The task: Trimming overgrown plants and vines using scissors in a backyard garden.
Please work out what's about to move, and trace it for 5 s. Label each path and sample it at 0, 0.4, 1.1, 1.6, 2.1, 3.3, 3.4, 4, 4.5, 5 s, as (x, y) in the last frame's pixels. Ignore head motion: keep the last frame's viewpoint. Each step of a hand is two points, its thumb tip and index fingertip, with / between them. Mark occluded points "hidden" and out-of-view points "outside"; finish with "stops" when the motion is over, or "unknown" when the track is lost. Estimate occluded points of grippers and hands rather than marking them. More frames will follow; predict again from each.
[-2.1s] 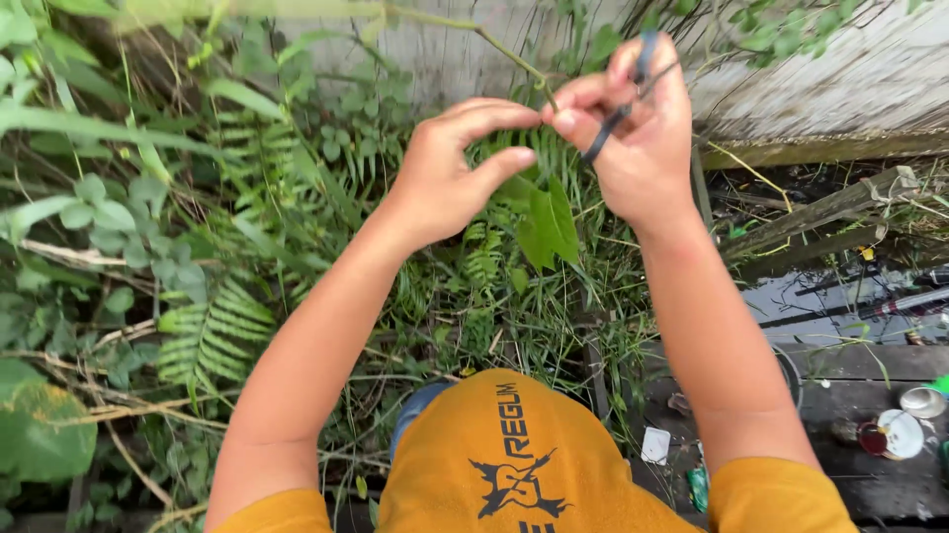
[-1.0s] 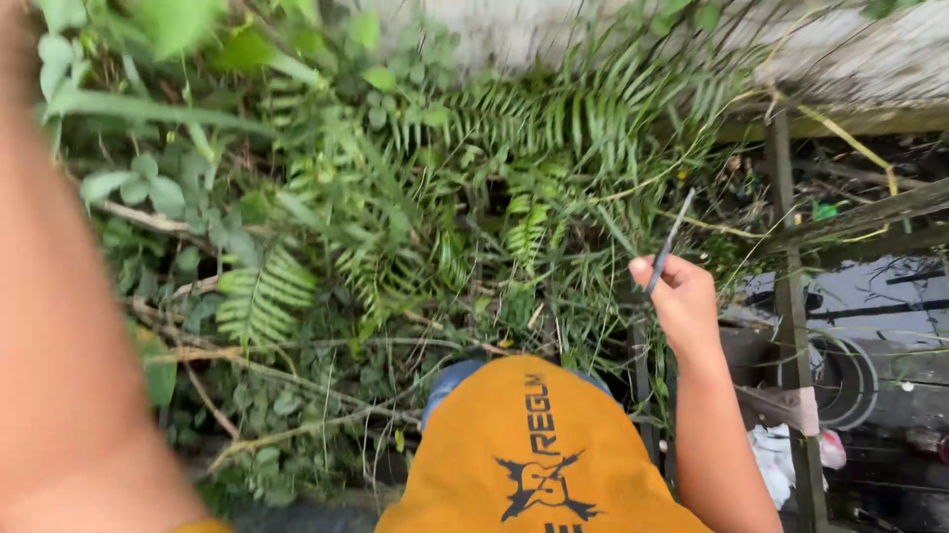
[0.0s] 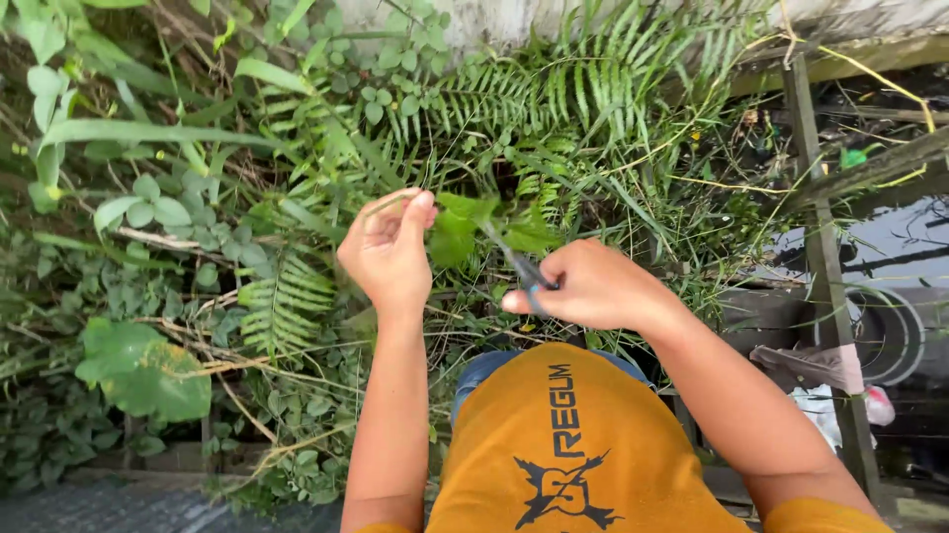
blue-handled scissors: (517, 264) (516, 248) (567, 231) (547, 224) (567, 227) (572, 270) (576, 264) (573, 237) (561, 269) (543, 248)
long vine with heart-shaped leaves: (437, 204) (446, 190) (425, 155) (495, 113) (463, 109) (448, 136) (454, 139) (456, 141) (467, 124) (468, 127)
left hand: (427, 195)/(420, 195) (435, 185)/(427, 186) (427, 153)/(420, 150) (493, 99)/(480, 105) (456, 89)/(445, 96) (437, 99)/(429, 115) (441, 100)/(432, 115) (445, 103)/(432, 122) (450, 81)/(433, 100) (452, 86)/(431, 105)
right hand: (514, 291)/(555, 310) (504, 285)/(550, 303) (544, 248)/(562, 274) (529, 250)/(562, 278) (548, 247)/(568, 277) (546, 296)/(592, 318) (553, 286)/(603, 306) (552, 260)/(597, 282) (548, 277)/(566, 311) (531, 249)/(541, 283)

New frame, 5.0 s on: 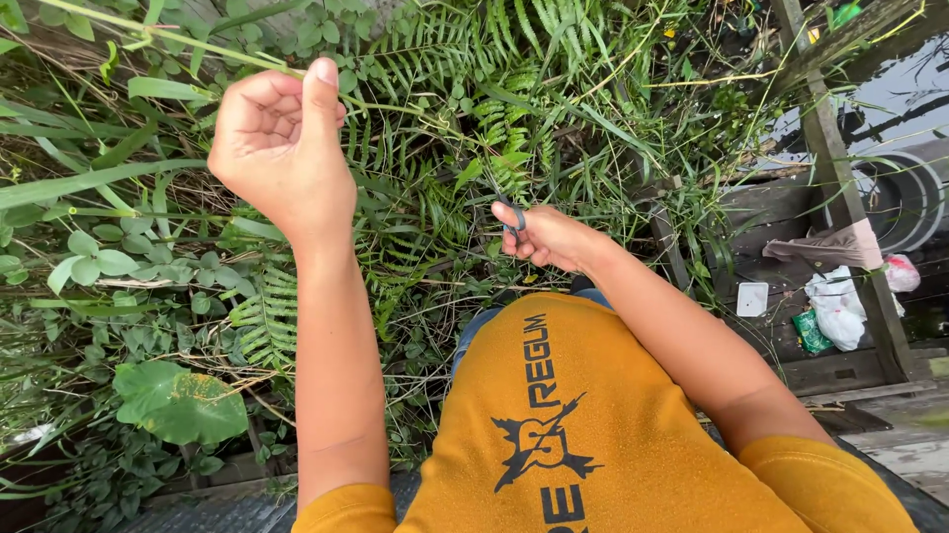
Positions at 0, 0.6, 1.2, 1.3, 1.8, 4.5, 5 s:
blue-handled scissors: (503, 204) (551, 204) (464, 196) (458, 203) (456, 185) hidden hidden
long vine with heart-shaped leaves: (356, 104) (292, 235) (321, 373) (332, 387) (376, 320) hidden hidden
left hand: (321, 62)/(306, 90) (227, 249)/(227, 264) (260, 410)/(268, 423) (275, 431)/(282, 439) (348, 391)/(356, 389) outside outside
right hand: (491, 209)/(510, 241) (526, 227)/(536, 230) (442, 227)/(451, 228) (440, 232)/(447, 231) (420, 193)/(443, 175) unknown

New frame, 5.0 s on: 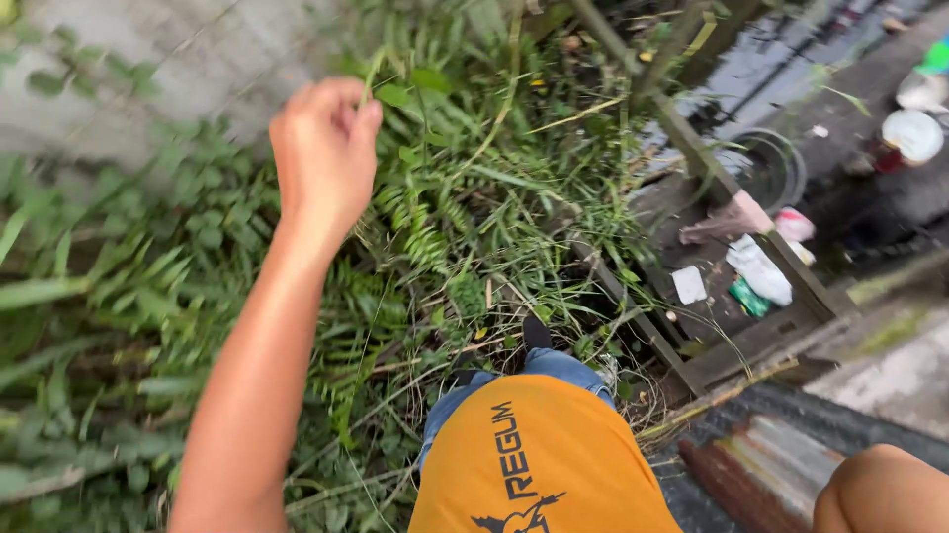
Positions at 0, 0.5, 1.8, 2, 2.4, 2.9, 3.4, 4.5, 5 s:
blue-handled scissors: hidden hidden (392, 325) (396, 323) (441, 334) (431, 331) (451, 309) (439, 282) (392, 266)
short vine stem with small leaves: (377, 68) (303, 282) (358, 299) (362, 296) (368, 305) (394, 311) (350, 287) (312, 282) (318, 281)
left hand: (371, 109)/(373, 102) (308, 305)/(320, 292) (362, 336)/(363, 325) (366, 333)/(369, 323) (357, 339)/(360, 332) (382, 336)/(386, 334) (347, 332)/(350, 324) (307, 329)/(308, 321) (310, 330)/(312, 321)

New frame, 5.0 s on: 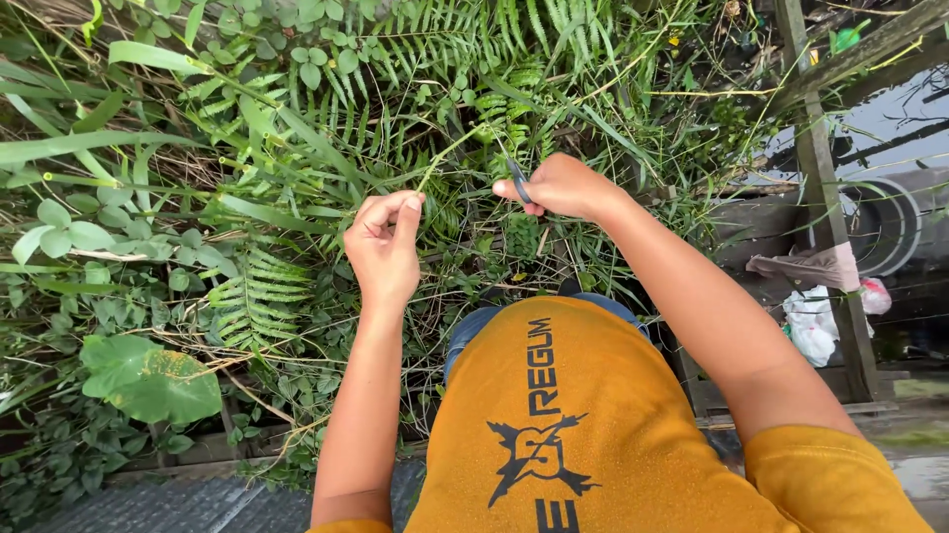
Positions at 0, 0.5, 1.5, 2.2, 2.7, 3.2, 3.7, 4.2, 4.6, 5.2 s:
blue-handled scissors: (513, 170) (539, 160) (543, 167) (522, 203) (504, 234) (509, 243) (519, 227) (508, 221) (511, 221) (520, 193)
short vine stem with small leaves: (442, 155) (374, 138) (507, 134) (459, 169) (428, 185) (435, 189) (414, 167) (459, 158) (463, 191) (455, 180)
left hand: (415, 203)/(421, 194) (371, 189)/(378, 179) (456, 243)/(448, 216) (455, 174)/(461, 177) (438, 189)/(443, 183) (452, 199)/(446, 181) (444, 202)/(442, 184) (450, 217)/(452, 208) (452, 226)/(452, 217) (446, 227)/(446, 223)
right hand: (494, 186)/(527, 216) (510, 182)/(525, 189) (504, 187)/(530, 164) (503, 214)/(520, 194) (492, 259)/(515, 237) (493, 259)/(524, 283) (499, 251)/(528, 271) (506, 255)/(551, 252) (523, 241)/(559, 226) (512, 227)/(548, 244)

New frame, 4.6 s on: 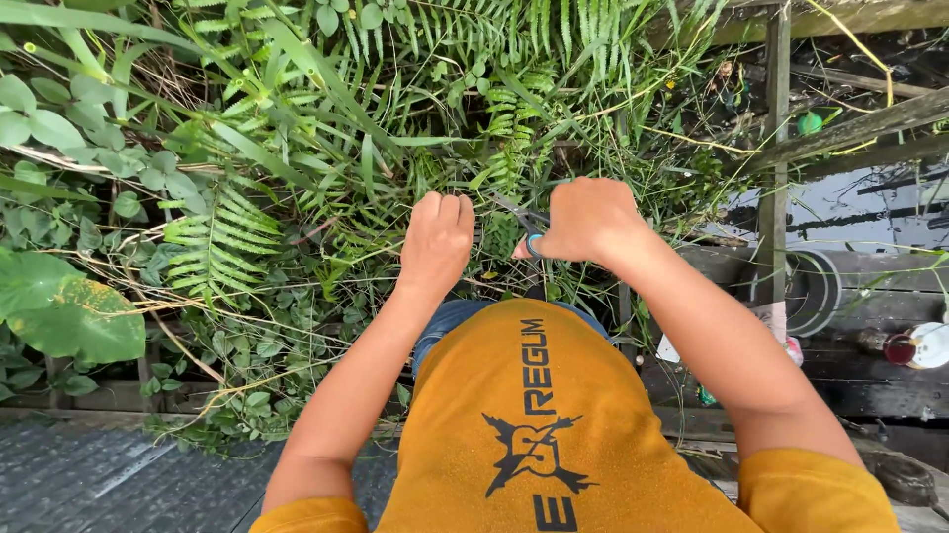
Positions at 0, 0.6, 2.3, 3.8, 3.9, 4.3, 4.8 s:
blue-handled scissors: (525, 221) (542, 195) (538, 156) hidden hidden (527, 277) (502, 279)
short vine stem with small leaves: (477, 181) (471, 168) (491, 216) hidden hidden hidden hidden
left hand: (458, 213)/(460, 204) (452, 213)/(451, 209) (471, 251)/(477, 242) (400, 339)/(393, 330) (400, 337)/(394, 327) (483, 305)/(461, 265) (527, 314)/(516, 271)
right hand: (534, 243)/(570, 236) (528, 228)/(558, 251) (504, 176)/(508, 186) unknown

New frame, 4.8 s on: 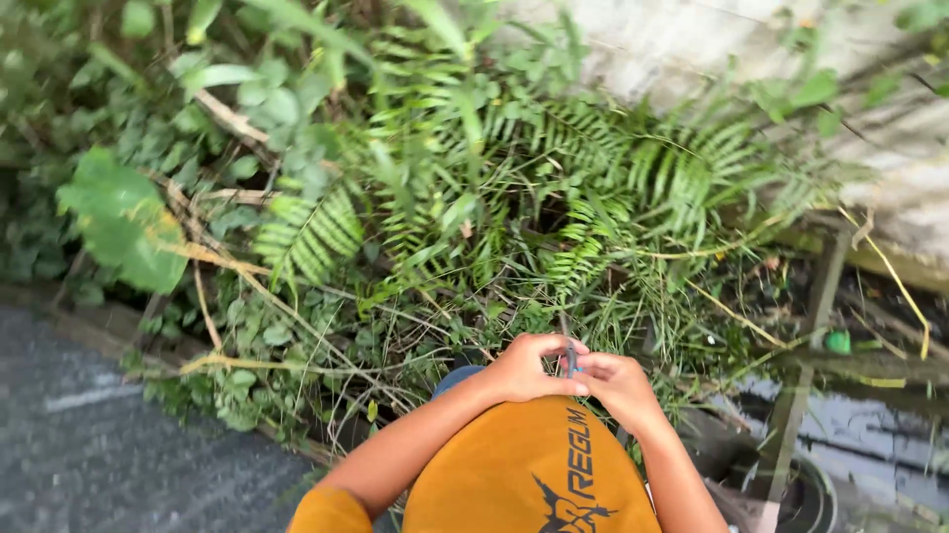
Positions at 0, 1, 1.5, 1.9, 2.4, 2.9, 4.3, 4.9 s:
blue-handled scissors: (569, 355) (539, 82) (549, 100) (523, 95) (517, 121) (394, 71) (371, 190) (257, 80)
left hand: (584, 396)/(584, 353) (465, 330)/(470, 314) (436, 328)/(441, 315) (433, 319)/(438, 306) (419, 329)/(424, 319) (402, 326)/(405, 315) (357, 273)/(358, 256) (336, 365)/(336, 351)
right hand: (562, 374)/(568, 369) (548, 88)/(533, 134) (541, 108)/(542, 138) (515, 94)/(521, 134) (505, 116)/(493, 147) (394, 57)/(370, 93) (358, 206)/(400, 228) (247, 94)/(287, 116)

